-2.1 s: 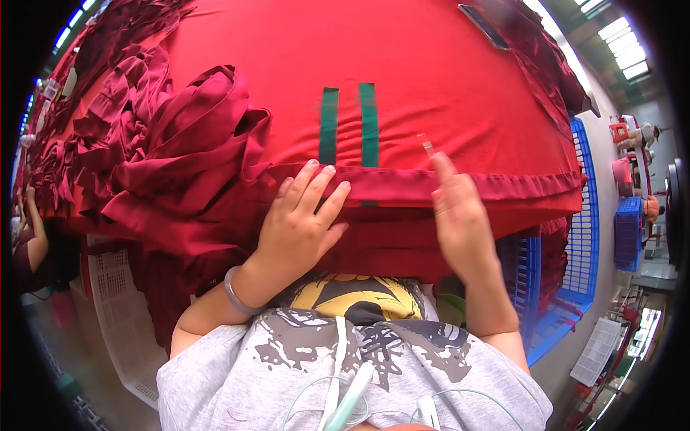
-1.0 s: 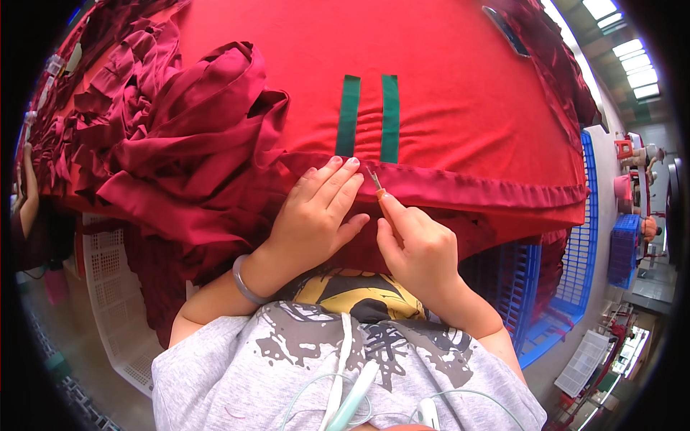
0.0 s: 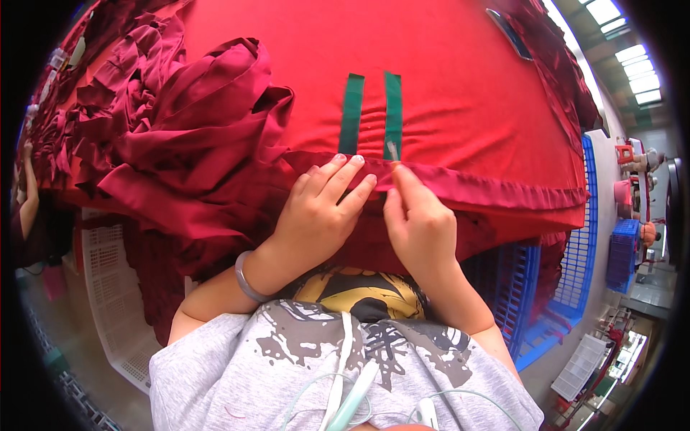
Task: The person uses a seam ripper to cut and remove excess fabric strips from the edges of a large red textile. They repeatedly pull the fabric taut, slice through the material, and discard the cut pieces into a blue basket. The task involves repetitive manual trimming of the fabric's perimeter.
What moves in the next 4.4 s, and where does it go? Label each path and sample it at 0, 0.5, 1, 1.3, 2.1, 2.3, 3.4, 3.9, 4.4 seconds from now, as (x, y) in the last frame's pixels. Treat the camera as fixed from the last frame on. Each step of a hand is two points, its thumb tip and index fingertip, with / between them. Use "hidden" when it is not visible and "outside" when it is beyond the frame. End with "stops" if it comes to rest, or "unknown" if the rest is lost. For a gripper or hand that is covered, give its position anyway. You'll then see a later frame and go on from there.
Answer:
wooden-handled seam ripper: (397, 165) (397, 171) (396, 171) (389, 191) (372, 156) (439, 152) (487, 93) stops
bundle of dark red fabric strips: (207, 149) (205, 151) (208, 150) (205, 147) (205, 147) (205, 151) (127, 175) (136, 377) hidden
left hand: (354, 206)/(370, 179) (351, 205)/(370, 179) (353, 207)/(372, 178) (354, 208)/(375, 181) (353, 209)/(374, 184) (352, 207)/(367, 184) (106, 221)/(112, 203) unknown
right hand: (393, 196)/(397, 168) (394, 198)/(397, 171) (397, 197)/(403, 172) (393, 213)/(391, 187) (378, 161)/(379, 157) (436, 146)/(434, 152) (494, 159)/(503, 135) (477, 98)/(476, 75) (430, 90)/(425, 59)

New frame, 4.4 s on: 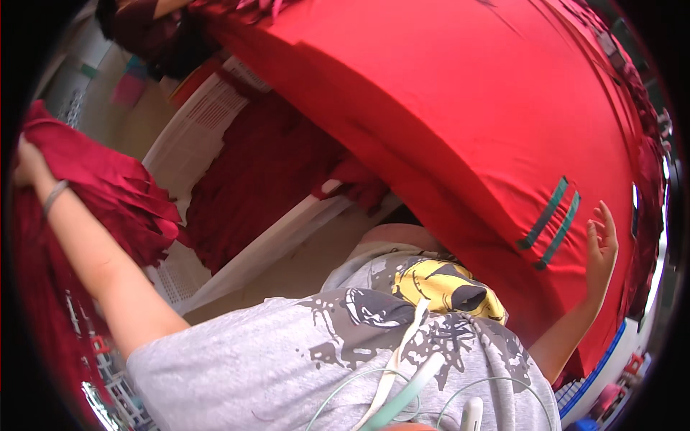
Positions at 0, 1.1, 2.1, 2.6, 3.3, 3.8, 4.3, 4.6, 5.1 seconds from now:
bundle of dark red fabric strips: (648, 183) (647, 229) (638, 261) (643, 214) hidden outside (526, 363) (529, 370) (524, 400)
right hand: (592, 223)/(600, 203) (628, 295)/(630, 295) (634, 356)/(640, 356) (636, 233)/(648, 232) unknown

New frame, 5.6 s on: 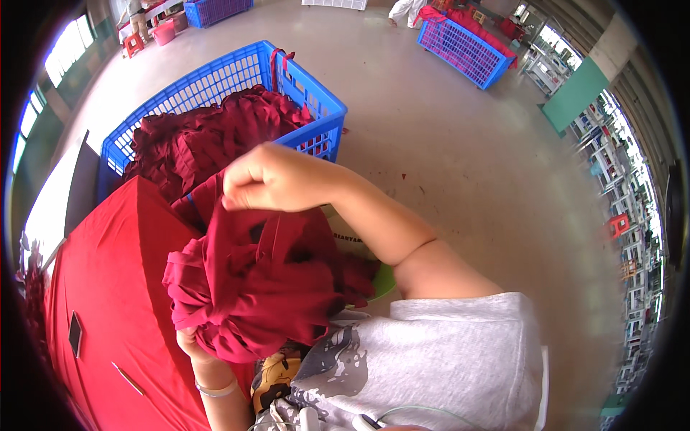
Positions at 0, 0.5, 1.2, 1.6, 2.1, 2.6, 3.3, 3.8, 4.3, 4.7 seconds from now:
bundle of dark red fabric strips: (253, 286) (233, 285) (276, 258) (287, 263) (238, 178) (151, 263) (208, 309) (170, 324) (172, 276) (270, 294)
left hand: (193, 322)/(195, 276) (188, 287)/(198, 258) (189, 247)/(158, 228) (229, 268)/(256, 271) (203, 198)/(240, 174) (135, 276)/(135, 230) (176, 309)/(192, 270) (154, 347)/(158, 280) (71, 281)/(86, 198) (228, 261)/(248, 248)
right hand: (230, 212)/(238, 208) (259, 257)/(242, 214) (345, 229)/(291, 221) (325, 248)/(281, 246) (265, 252)/(244, 234) (230, 261)/(212, 217) (150, 240)/(132, 215) (240, 355)/(209, 323) (208, 325)/(189, 332) (244, 299)/(234, 325)

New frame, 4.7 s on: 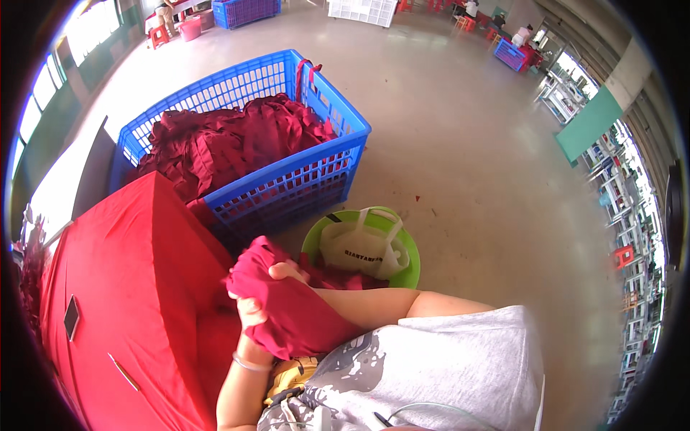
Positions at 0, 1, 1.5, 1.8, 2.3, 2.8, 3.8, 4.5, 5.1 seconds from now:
bundle of dark red fabric strips: (286, 307) (269, 307) (274, 319) (279, 304) (268, 317) (286, 299) (267, 316) (273, 302) (288, 324)
left hand: (245, 270)/(266, 259) (234, 268)/(238, 260) (226, 258)/(235, 251) (248, 269)/(259, 263) (208, 243)/(221, 238) (240, 264)/(250, 253) (194, 228)/(206, 224) (219, 270)/(225, 268) (214, 258)/(226, 254)
right hand: (260, 311)/(247, 335) (246, 288)/(228, 304) (247, 300)/(240, 315) (254, 272)/(230, 288) (239, 287)/(232, 304) (246, 273)/(232, 298) (229, 300)/(231, 317) (235, 298)/(222, 326) (266, 319)/(268, 335)

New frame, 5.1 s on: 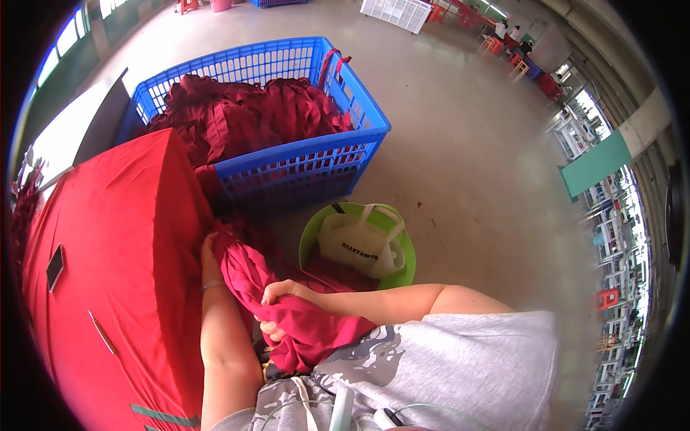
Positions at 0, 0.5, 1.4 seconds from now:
bundle of dark red fabric strips: (280, 307) (261, 295) (260, 243)
left hand: (213, 230)/(225, 228) (205, 234)/(223, 222) (179, 230)/(220, 202)
right hand: (265, 297)/(264, 313) (235, 279)/(217, 308) (284, 189)/(223, 256)

